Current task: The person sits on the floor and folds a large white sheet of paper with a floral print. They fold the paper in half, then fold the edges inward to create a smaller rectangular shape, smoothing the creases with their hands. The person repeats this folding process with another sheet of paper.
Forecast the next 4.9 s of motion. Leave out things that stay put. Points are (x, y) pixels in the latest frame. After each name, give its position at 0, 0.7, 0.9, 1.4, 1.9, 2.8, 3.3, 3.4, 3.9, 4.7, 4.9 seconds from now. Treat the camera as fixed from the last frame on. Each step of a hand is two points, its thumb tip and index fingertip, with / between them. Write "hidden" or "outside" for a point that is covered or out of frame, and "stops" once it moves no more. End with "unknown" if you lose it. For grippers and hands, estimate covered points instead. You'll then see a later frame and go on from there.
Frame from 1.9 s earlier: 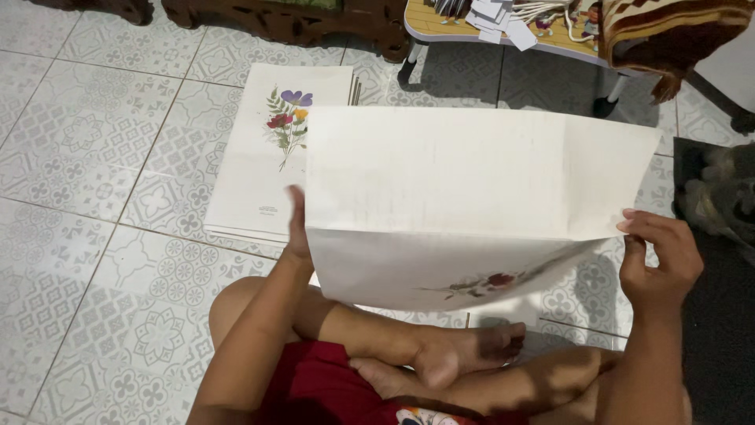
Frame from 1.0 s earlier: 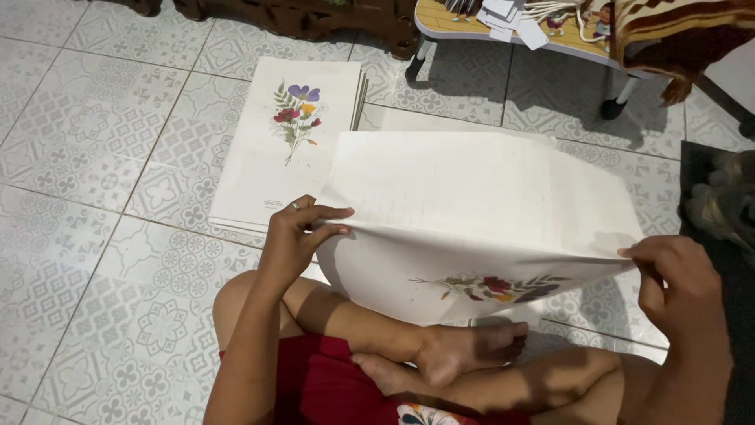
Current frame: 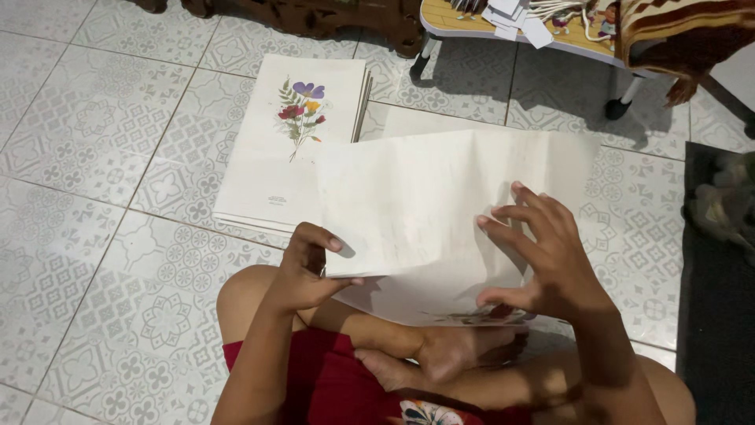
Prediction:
large white floral-print paper sheet: (454, 224) (447, 252) (450, 255) (484, 235) (418, 195) (442, 182) (514, 204) (518, 207) (512, 206) (479, 201) (476, 196)
left hand: (360, 283)/(330, 250) (333, 283)/(342, 215) (332, 259)/(349, 206) (329, 205)/(364, 194) (320, 190)/(375, 208) (348, 218)/(349, 221) (328, 212)/(298, 146) (337, 230)/(300, 145) (347, 187)/(335, 171) (480, 216)/(497, 147) (488, 194)/(495, 157)
right hand: (476, 307)/(482, 224) (524, 204)/(536, 149) (527, 211)/(541, 155) (605, 259)/(611, 240) (543, 210)/(553, 200) (572, 190)/(573, 188) (666, 228)/(723, 139) (683, 228)/(695, 184) (667, 212)/(718, 165) (579, 189)/(606, 159) (580, 186)/(658, 123)

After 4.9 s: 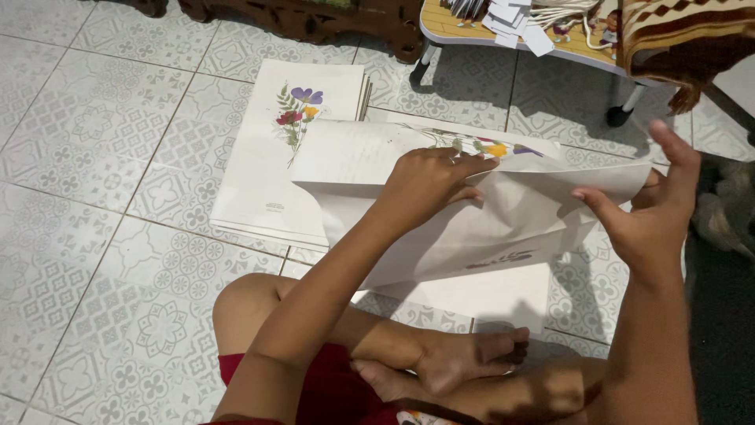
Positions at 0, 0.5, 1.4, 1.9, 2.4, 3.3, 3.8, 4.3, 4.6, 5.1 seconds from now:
large white floral-print paper sheet: (472, 201) (468, 205) (471, 211) (499, 247) (511, 246) (530, 276) (539, 281) (540, 264) (549, 251) (539, 243)
left hand: (485, 199)/(492, 161) (508, 215)/(509, 157) (509, 161)/(517, 110) (480, 195)/(542, 130) (535, 298)/(572, 163) (565, 298)/(583, 222) (575, 294)/(591, 229) (566, 174)/(597, 132) (571, 156)/(585, 109) (595, 215)/(624, 142)
right hand: (578, 192)/(657, 129) (575, 205)/(648, 184) (587, 257)/(626, 231) (630, 287)/(634, 266) (647, 278)/(657, 272) (644, 289)/(705, 301) (641, 299)/(692, 312) (661, 331)/(688, 300) (670, 283)/(725, 206) (644, 232)/(717, 164)

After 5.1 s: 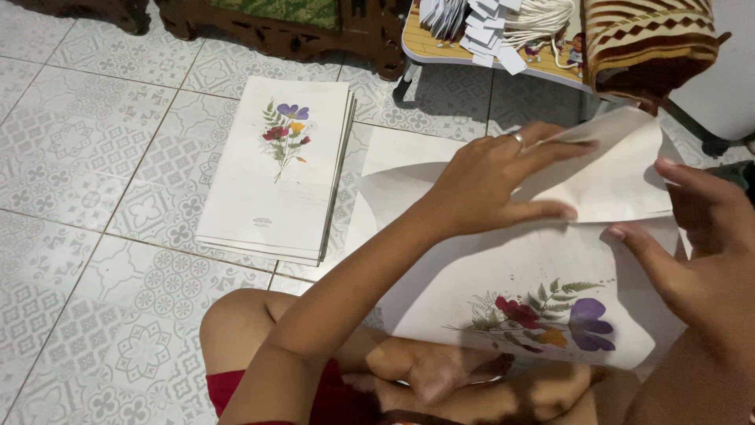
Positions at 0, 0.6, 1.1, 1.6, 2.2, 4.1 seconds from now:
large white floral-print paper sheet: (519, 246) (526, 265) (528, 264) (526, 263) (526, 264) (505, 253)
left hand: (568, 217)/(589, 150) (552, 232)/(551, 226) (511, 225)/(510, 222) (506, 239)/(509, 232) (515, 234)/(508, 223) (362, 207)/(353, 191)
right hand: (612, 232)/(671, 168) (649, 218)/(645, 199) (610, 236)/(669, 214) (602, 242)/(627, 239) (636, 254)/(635, 242) (722, 238)/(710, 247)

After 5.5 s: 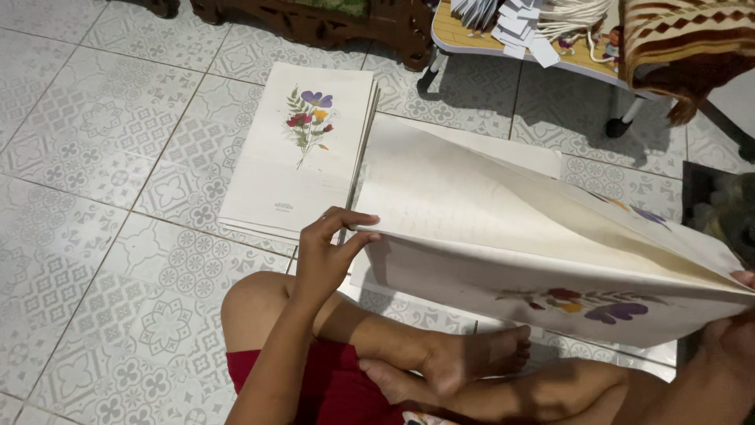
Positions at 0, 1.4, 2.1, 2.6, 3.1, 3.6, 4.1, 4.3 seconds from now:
large white floral-print paper sheet: (525, 236) (502, 247) (522, 267) (510, 262) (507, 262) (507, 259) (513, 264) (519, 266)
left hand: (376, 233)/(373, 219) (483, 231)/(459, 224) (453, 240)/(434, 239) (428, 244)/(418, 247) (455, 248)/(458, 245) (455, 254)/(464, 253) (455, 251)/(432, 241) (456, 257)/(421, 235)
right hand: outside/(742, 282) (672, 256)/(675, 257) (538, 250)/(541, 254) (556, 259)/(564, 256) (489, 250)/(492, 236) (483, 255)/(481, 243) (495, 248)/(497, 242) (498, 247)/(499, 242)

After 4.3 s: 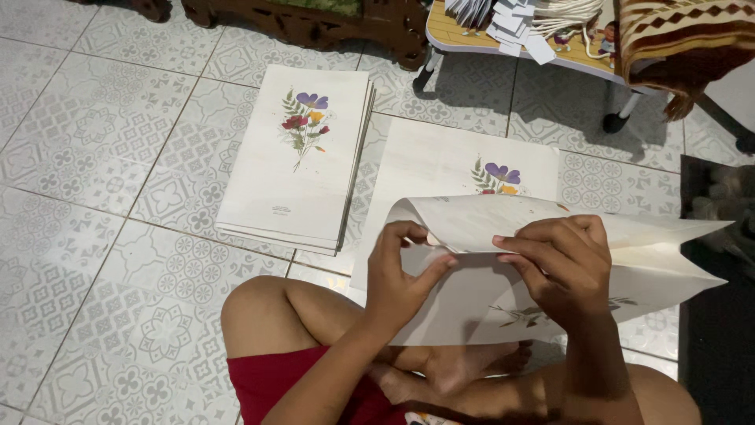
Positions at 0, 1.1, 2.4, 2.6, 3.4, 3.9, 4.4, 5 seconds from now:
large white floral-print paper sheet: (519, 266) (501, 290) (510, 260) (486, 251) (474, 255) (479, 216) (454, 199) (472, 227)
left hand: (456, 258)/(420, 237) (472, 273)/(461, 263) (427, 230)/(449, 235) (405, 204)/(428, 215) (369, 156)/(380, 155) (438, 238)/(448, 233) (409, 220)/(432, 213) (427, 246)/(448, 247)
right hand: (498, 247)/(499, 242) (565, 269)/(542, 266) (549, 255)/(547, 243) (570, 251)/(572, 231) (574, 219)/(572, 214) (477, 263)/(467, 260) (532, 262)/(526, 245) (520, 266)/(508, 255)

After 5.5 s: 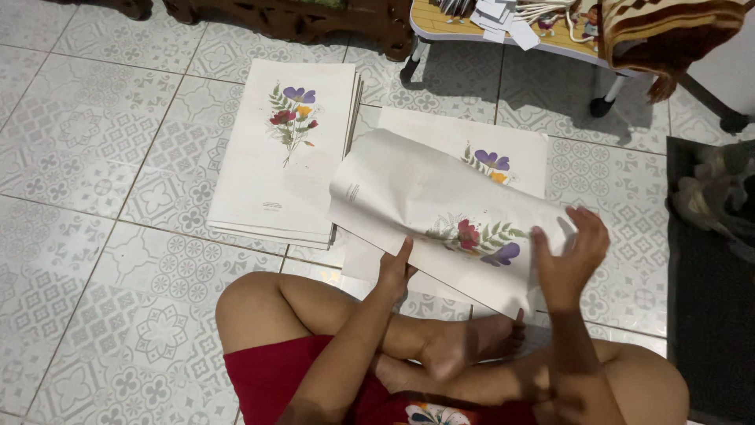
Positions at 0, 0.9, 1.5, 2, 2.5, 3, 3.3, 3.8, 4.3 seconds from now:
large white floral-print paper sheet: (451, 218) (460, 224) (459, 221) (454, 206) (436, 199) (436, 195) (449, 202) (464, 210) (470, 192)
left hand: (408, 240)/(405, 254) (412, 210)/(385, 203) (405, 217)/(381, 211) (411, 181)/(386, 154) (406, 259)/(368, 246) (420, 261)/(379, 256) (394, 245)/(377, 209) (364, 236)/(355, 199) (363, 226)/(359, 197)
right hand: (543, 227)/(582, 211) (575, 254)/(560, 239) (569, 259)/(545, 250) (575, 292)/(604, 262) (498, 297)/(493, 268) (525, 229)/(540, 217) (557, 215)/(575, 204) (549, 260)/(575, 213) (566, 251)/(598, 213)

